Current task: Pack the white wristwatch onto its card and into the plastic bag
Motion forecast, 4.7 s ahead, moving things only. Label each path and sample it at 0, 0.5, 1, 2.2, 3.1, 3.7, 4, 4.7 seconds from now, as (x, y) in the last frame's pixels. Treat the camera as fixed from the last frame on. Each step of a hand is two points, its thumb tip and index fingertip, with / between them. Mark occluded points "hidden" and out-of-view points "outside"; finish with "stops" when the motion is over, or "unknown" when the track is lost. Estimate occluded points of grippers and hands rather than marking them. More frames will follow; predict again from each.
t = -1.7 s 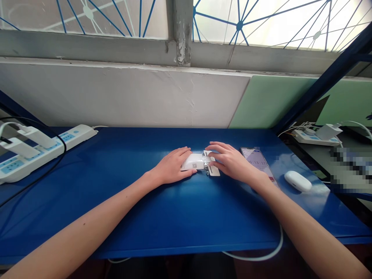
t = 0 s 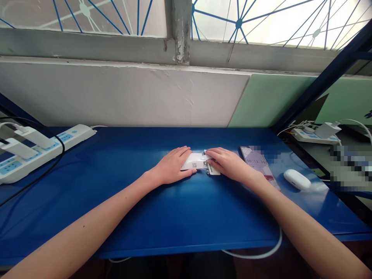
white wristwatch: (207, 157) (211, 153) (213, 152) (220, 151) (217, 146) (209, 145) (208, 143) (205, 152)
clear plastic bag with white card: (199, 162) (199, 162) (199, 161) (199, 162) (202, 166) (191, 159) stops
left hand: (196, 171)/(193, 153) (196, 171)/(194, 153) (195, 171)/(194, 153) (195, 171)/(193, 153) (198, 177)/(198, 153) (192, 157)/(195, 150) (195, 143)/(205, 155) (213, 160)/(223, 169)
right hand: (209, 161)/(205, 157) (215, 155)/(211, 151) (212, 157)/(209, 149) (222, 136)/(216, 141) (221, 129)/(209, 132) (212, 132)/(201, 128) (213, 128)/(199, 124) (209, 133)/(191, 133)

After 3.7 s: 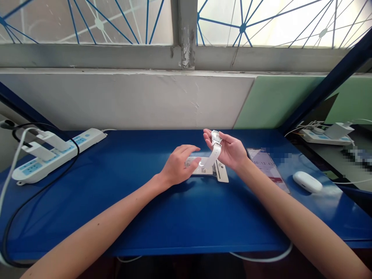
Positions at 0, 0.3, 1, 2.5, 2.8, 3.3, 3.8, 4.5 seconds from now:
white wristwatch: (215, 146) (215, 144) (212, 154) (211, 153) (210, 153) (214, 150) (212, 147) (212, 146)
left hand: (199, 158)/(201, 151) (202, 145)/(212, 156) (219, 161)/(230, 170) (215, 162)/(229, 175) (214, 161)/(228, 174) (217, 159)/(229, 171) (215, 156)/(225, 167) (214, 157)/(225, 166)
right hand: (218, 133)/(207, 130) (219, 129)/(205, 126) (215, 134)/(198, 135) (209, 139)/(197, 136) (209, 139)/(198, 136) (214, 133)/(201, 132) (218, 131)/(202, 131) (222, 127)/(203, 130)

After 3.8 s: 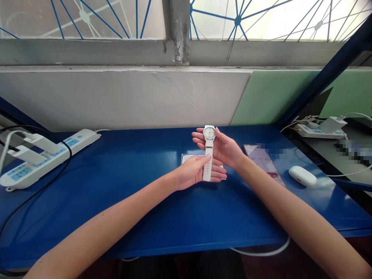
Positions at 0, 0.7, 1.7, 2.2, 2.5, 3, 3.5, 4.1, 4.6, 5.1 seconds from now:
left hand: (212, 155)/(223, 165) (211, 156)/(222, 164) (210, 152)/(220, 158) (210, 152)/(220, 158) (209, 150)/(218, 154) (209, 151)/(219, 158) stops
right hand: (214, 129)/(198, 130) (218, 125)/(200, 128) (223, 124)/(203, 128) (225, 123)/(203, 128) (224, 124)/(204, 132) (225, 124)/(204, 130) (226, 123)/(204, 132) (225, 123)/(203, 132) (226, 123)/(204, 131) (219, 127)/(207, 130)

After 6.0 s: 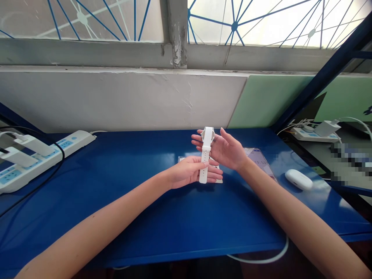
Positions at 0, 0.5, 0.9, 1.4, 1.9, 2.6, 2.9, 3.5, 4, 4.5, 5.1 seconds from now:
white wristwatch: (206, 147) (207, 148) (208, 148) (208, 148) (210, 145) (210, 151) (209, 149) (207, 149) (208, 154) (209, 160) (211, 160)
left hand: (212, 164)/(219, 165) (211, 165)/(221, 168) (212, 165)/(221, 168) (208, 156)/(219, 165) (215, 160)/(217, 160) (213, 159)/(216, 164) (207, 156)/(213, 159) (202, 150)/(206, 159) (200, 151)/(203, 157) (200, 179)/(200, 160) (196, 173)/(197, 157)
right hand: (220, 128)/(201, 131) (223, 126)/(201, 133) (222, 127)/(200, 132) (215, 132)/(202, 132) (215, 133)/(203, 129) (220, 128)/(201, 131) (219, 129)/(203, 131) (211, 143)/(204, 143) (215, 149)/(211, 149) (218, 153)/(215, 155) (219, 155)/(217, 161)

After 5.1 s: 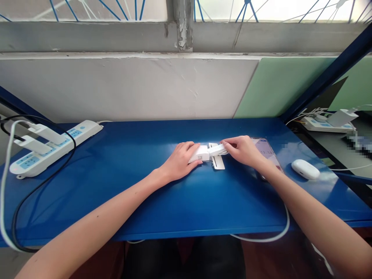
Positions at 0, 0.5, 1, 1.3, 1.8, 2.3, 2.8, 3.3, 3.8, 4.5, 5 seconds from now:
white wristwatch: (216, 150) (217, 150) (213, 149) (211, 149) (209, 149) (208, 148) (206, 147) (206, 147) (204, 147) hidden hidden
right hand: (225, 144)/(222, 151) (223, 142)/(221, 151) (216, 152)/(212, 147) (214, 155)/(208, 152) (215, 152)/(210, 149) (211, 153)/(209, 152) (210, 153)/(207, 146) (212, 149)/(209, 146) (215, 149)/(211, 145) (213, 154)/(206, 143) (213, 155)/(205, 145)

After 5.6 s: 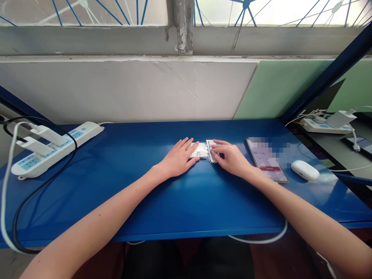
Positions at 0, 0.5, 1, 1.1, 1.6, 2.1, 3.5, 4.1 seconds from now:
right hand: (214, 153)/(211, 160) (209, 156)/(205, 153) (210, 156)/(204, 147) (210, 156)/(203, 147) (209, 157)/(204, 149) (208, 157)/(203, 149) (203, 160)/(199, 149) (203, 166)/(200, 148)

